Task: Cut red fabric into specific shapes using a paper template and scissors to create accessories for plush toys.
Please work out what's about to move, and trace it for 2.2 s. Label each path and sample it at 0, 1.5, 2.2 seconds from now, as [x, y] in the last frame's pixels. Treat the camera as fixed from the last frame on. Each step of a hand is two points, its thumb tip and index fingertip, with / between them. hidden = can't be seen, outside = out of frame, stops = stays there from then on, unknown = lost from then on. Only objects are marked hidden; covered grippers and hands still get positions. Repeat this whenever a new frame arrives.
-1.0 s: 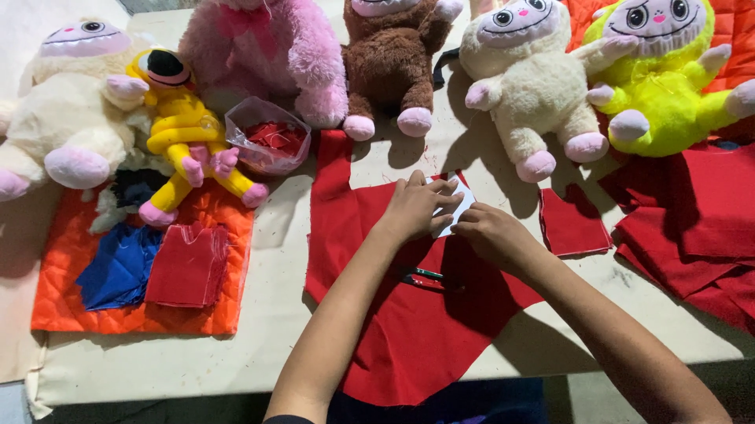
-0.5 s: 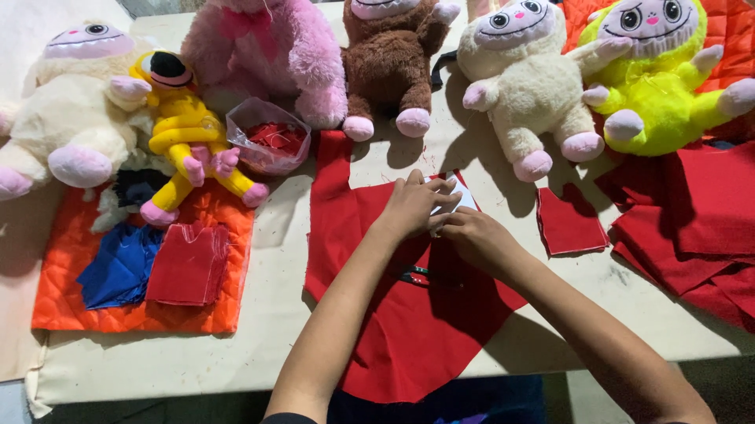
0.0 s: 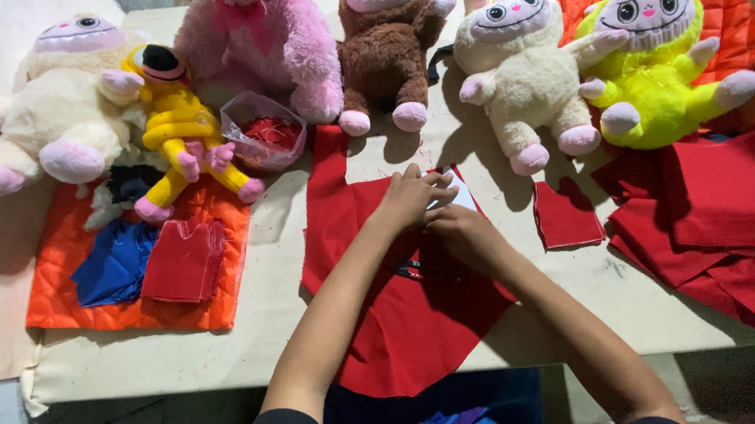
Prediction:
left hand: [442, 211]/[457, 193] [458, 209]/[452, 189] [454, 210]/[454, 190]
right hand: [431, 233]/[426, 232] [472, 187]/[470, 181] [465, 168]/[460, 162]

